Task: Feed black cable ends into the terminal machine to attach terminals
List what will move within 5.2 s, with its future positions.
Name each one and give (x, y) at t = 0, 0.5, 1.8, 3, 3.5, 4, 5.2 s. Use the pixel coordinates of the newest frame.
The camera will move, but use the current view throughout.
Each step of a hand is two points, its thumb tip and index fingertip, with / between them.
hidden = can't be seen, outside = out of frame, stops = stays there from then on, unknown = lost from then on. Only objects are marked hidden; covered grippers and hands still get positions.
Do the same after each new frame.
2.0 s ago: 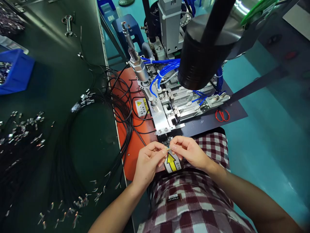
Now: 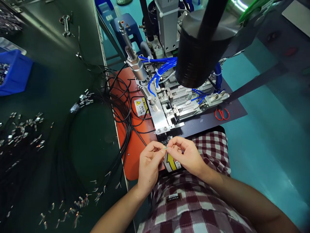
black cable: (138, 132) (136, 132) (136, 133) (136, 133) (135, 136) (133, 139) (133, 139)
left hand: (165, 148)/(164, 150) (165, 147)/(164, 149) (165, 147)/(165, 149) (168, 149)/(168, 150) (164, 148)/(169, 144) (161, 147)/(169, 139) (162, 147)/(167, 139)
right hand: (166, 149)/(168, 150) (167, 148)/(168, 149) (168, 147)/(169, 149) (171, 147)/(172, 152) (176, 138)/(179, 141) (172, 136)/(175, 139) (175, 137)/(175, 140)

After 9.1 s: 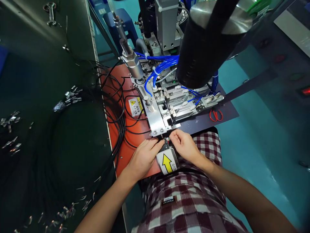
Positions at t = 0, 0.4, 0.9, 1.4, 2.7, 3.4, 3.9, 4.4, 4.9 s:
black cable: (126, 140) (133, 128) (133, 122) (134, 122) (147, 136) (115, 163) stops
black cable: hidden hidden hidden hidden hidden hidden hidden (117, 131) (112, 138)
left hand: (157, 147)/(164, 141) (157, 147)/(165, 141) (157, 146)/(165, 141) (157, 148)/(165, 141) (157, 147)/(165, 140) (147, 162)/(147, 147) (145, 155)/(143, 140) (118, 152)/(120, 148) (134, 153)/(136, 149)
right hand: (171, 136)/(171, 139) (168, 143)/(170, 148) (171, 143)/(172, 145) (171, 140)/(172, 143) (169, 134)/(171, 141) (173, 133)/(173, 140) (183, 138)/(182, 144) (192, 138)/(191, 145) (169, 165)/(165, 165)

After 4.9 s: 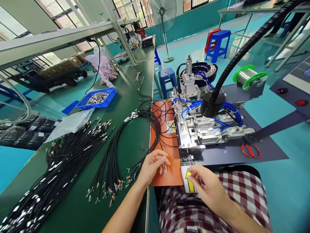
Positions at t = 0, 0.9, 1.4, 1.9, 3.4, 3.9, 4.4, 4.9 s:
black cable: (156, 142) (162, 147) (162, 151) (166, 146) stops
left hand: (167, 156)/(167, 156) (178, 171)/(183, 169) (185, 175)/(189, 174) (193, 164)/(192, 167) (190, 157)/(189, 160) (189, 165)/(191, 165) (187, 161)/(189, 164) (187, 161)/(188, 163)
right hand: (191, 175)/(188, 174) (189, 175)/(192, 177) (191, 173)/(192, 174) (198, 161)/(198, 163) (193, 164)/(194, 167) (199, 167)/(197, 167) (192, 161)/(191, 163) (192, 162)/(193, 162)

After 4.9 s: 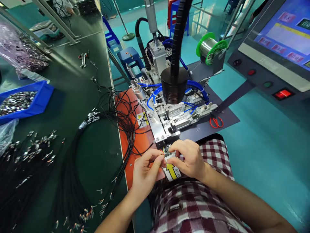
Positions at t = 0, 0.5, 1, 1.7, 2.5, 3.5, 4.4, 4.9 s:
left hand: (163, 156)/(165, 158) (164, 156)/(165, 158) (166, 157)/(169, 155) (168, 153)/(167, 154) (169, 155)/(170, 155) (169, 158)/(170, 157) (168, 153)/(167, 154) (170, 154)/(169, 156)
right hand: (168, 156)/(170, 155) (167, 155)/(169, 155) (178, 154)/(175, 158) (170, 155)/(171, 158) (174, 155)/(175, 158) (172, 153)/(175, 159) (170, 157)/(170, 159) (173, 154)/(173, 159)

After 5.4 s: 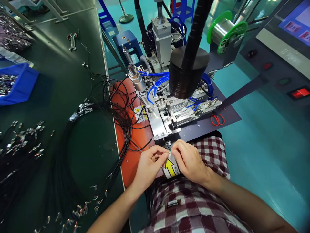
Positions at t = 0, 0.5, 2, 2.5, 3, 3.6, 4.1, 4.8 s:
left hand: (170, 153)/(170, 154) (167, 153)/(167, 153) (168, 151)/(167, 153) (168, 152)/(167, 154) (168, 150)/(166, 153) (169, 152)/(167, 154) (164, 152)/(169, 150) (160, 151)/(167, 145)
right hand: (175, 150)/(173, 155) (167, 155)/(168, 161) (170, 150)/(171, 154) (168, 152)/(170, 153) (168, 150)/(169, 153) (170, 151)/(170, 154) (173, 144)/(176, 148) (171, 142)/(173, 144)

